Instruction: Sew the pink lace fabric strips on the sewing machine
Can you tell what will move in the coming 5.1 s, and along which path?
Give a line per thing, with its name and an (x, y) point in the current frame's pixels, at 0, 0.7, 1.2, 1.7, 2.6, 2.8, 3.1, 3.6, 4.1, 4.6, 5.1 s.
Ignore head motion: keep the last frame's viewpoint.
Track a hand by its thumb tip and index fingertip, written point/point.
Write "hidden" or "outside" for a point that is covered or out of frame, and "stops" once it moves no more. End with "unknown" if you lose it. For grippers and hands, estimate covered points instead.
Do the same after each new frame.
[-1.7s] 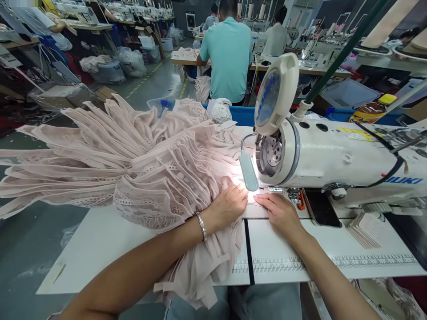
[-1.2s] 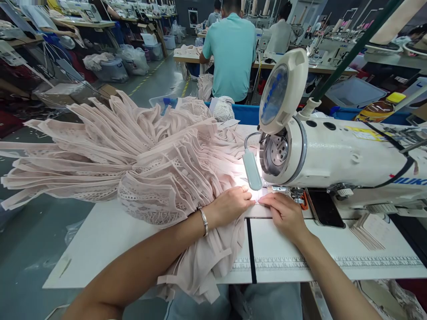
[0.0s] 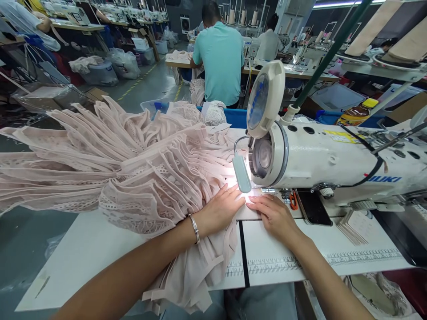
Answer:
pink lace garment piece: (228, 180) (227, 175) (227, 180) (227, 177) (227, 174) (227, 173) (227, 172) (227, 172) (223, 179) hidden hidden
left hand: (235, 202)/(241, 207) (242, 201)/(245, 192) (235, 198)/(235, 204) (238, 196)/(241, 196) (239, 196)/(240, 196) (239, 196)/(240, 195) (239, 196)/(240, 196) (239, 192)/(236, 193) (225, 207)/(225, 212) (224, 248)/(223, 257) (215, 233)/(215, 235)
right hand: (261, 205)/(246, 205) (262, 205)/(246, 195) (262, 202)/(250, 191) (264, 202)/(249, 194) (262, 205)/(247, 191) (260, 205)/(246, 191) (259, 203)/(246, 190) (253, 199)/(249, 193) (278, 190)/(283, 186) (239, 218)/(233, 204) (250, 222)/(253, 219)

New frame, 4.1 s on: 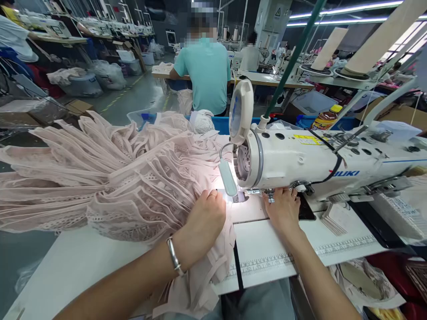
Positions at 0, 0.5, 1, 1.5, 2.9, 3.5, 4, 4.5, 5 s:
pink lace garment piece: hidden (219, 215) (220, 219) (224, 213) (211, 208) (215, 203) stops
small pink fabric tab: hidden hidden hidden hidden (300, 218) (243, 213) (243, 211) (245, 222) (243, 226)
left hand: (215, 212)/(215, 217) (215, 253)/(215, 262) (206, 239)/(206, 241) (220, 233)/(228, 225) (229, 220)/(227, 221) (228, 215)/(233, 206) (230, 216)/(232, 212) (234, 217)/(241, 210) (235, 221)/(240, 207)
right hand: (265, 191)/(270, 187) (230, 221)/(223, 209) (239, 224)/(242, 221) (253, 211)/(252, 206) (316, 217)/(310, 214) (253, 209)/(250, 211) (255, 207)/(250, 207) (244, 202)/(245, 209) (243, 202)/(246, 210)

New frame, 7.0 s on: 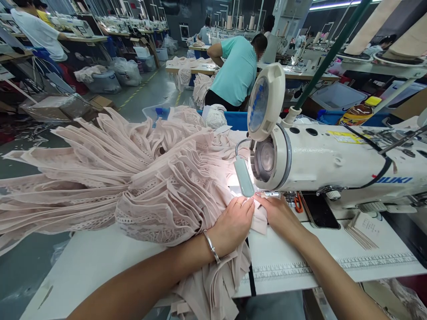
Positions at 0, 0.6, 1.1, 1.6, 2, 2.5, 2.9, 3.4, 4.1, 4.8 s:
pink lace garment piece: (228, 196) (227, 194) (227, 188) (227, 191) (227, 192) (228, 189) (228, 187) (228, 183) (231, 187) (232, 182)
small pink fabric tab: (260, 220) (259, 218) (255, 214) (256, 215) (256, 216) (252, 214) stops
left hand: (249, 212)/(254, 204) (248, 211)/(253, 204) (240, 205)/(240, 208) (245, 208)/(248, 211) (245, 209)/(242, 214) (243, 211)/(244, 212) (242, 207)/(244, 213) (242, 201)/(248, 203) (239, 205)/(238, 214) (235, 196)/(236, 196)
right hand: (267, 207)/(249, 196) (263, 205)/(250, 195) (267, 207)/(250, 202) (269, 206)/(253, 205) (269, 207)/(252, 208) (266, 211)/(251, 213) (266, 210)/(250, 211) (269, 209)/(250, 202) (270, 206)/(252, 197) (264, 202)/(255, 199)

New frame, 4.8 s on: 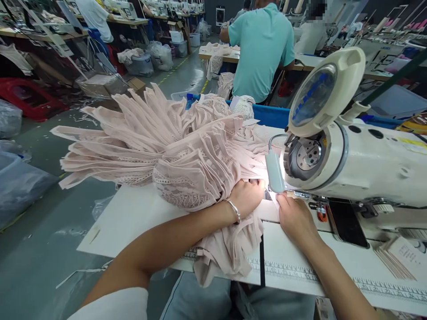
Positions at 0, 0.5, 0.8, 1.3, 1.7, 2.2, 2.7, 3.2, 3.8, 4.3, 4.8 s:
pink lace garment piece: (254, 176) (252, 175) (251, 174) (251, 173) (251, 173) (249, 172) (250, 177) (254, 202) hidden hidden hidden
small pink fabric tab: hidden hidden hidden hidden hidden hidden hidden hidden (412, 259) (287, 205) (274, 210)
left hand: (255, 190)/(256, 191) (251, 190)/(254, 190) (255, 190)/(256, 189) (253, 190)/(253, 192) (253, 189)/(254, 192) (252, 189)/(253, 190) (259, 196)/(254, 204) (264, 214)/(258, 221) (264, 208)/(268, 209) (259, 217)/(267, 208) (260, 214)/(269, 209)
right hand: (285, 203)/(274, 197) (283, 205)/(272, 194) (282, 205)/(271, 194) (284, 207)/(271, 195) (283, 205)/(272, 196) (285, 205)/(272, 195) (283, 203)/(272, 197) (289, 209)/(285, 200) outside (302, 212)/(292, 212) (285, 210)/(282, 214)

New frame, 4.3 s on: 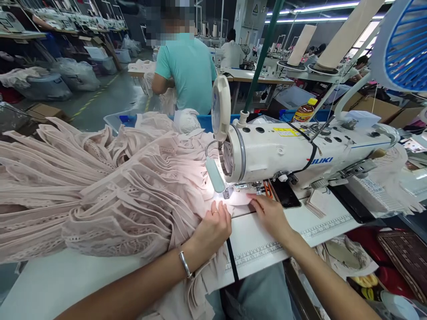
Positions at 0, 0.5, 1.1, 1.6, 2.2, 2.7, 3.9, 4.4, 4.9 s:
pink lace garment piece: (208, 204) (207, 202) (210, 203) (207, 201) (210, 203) (210, 200) (205, 192) stops
small pink fabric tab: (240, 198) (233, 207) (233, 210) (231, 212) (237, 206) (236, 204) (233, 205) stops
left hand: (222, 219)/(227, 207) (221, 215)/(229, 207) (226, 220)/(232, 206) (219, 212)/(226, 211) (228, 212)/(231, 208) (226, 211)/(230, 209) (217, 205)/(222, 208) (219, 203)/(220, 207) (221, 201)/(222, 204)
right hand: (251, 200)/(246, 202) (241, 203)/(240, 207) (235, 198)/(236, 204) (234, 206)/(227, 203) (244, 200)/(228, 193) (244, 200)/(227, 193) (244, 198)/(230, 194) (243, 200)/(228, 198) (244, 199)/(230, 201)

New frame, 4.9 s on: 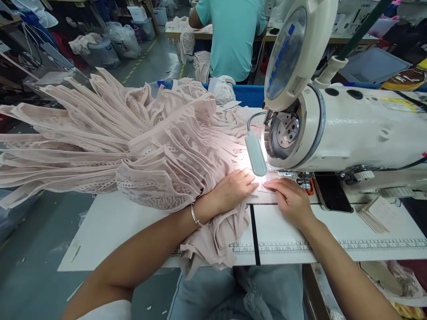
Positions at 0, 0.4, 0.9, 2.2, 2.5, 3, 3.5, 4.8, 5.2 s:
pink lace garment piece: (237, 169) (237, 169) (237, 169) (237, 163) (238, 164) (243, 163) (240, 161) stops
left hand: (252, 184)/(252, 187) (252, 187)/(251, 193) (251, 187)/(251, 194) (255, 181)/(257, 183) (249, 181)/(245, 190) (245, 181)/(245, 188) (239, 175)/(243, 176) stops
right hand: (279, 187)/(262, 186) (280, 187)/(263, 186) (278, 189)/(262, 190) (277, 190)/(259, 185) (275, 189)/(257, 180) (278, 186)/(261, 175) (276, 185)/(264, 186) (275, 188)/(259, 177) (273, 187)/(259, 176)

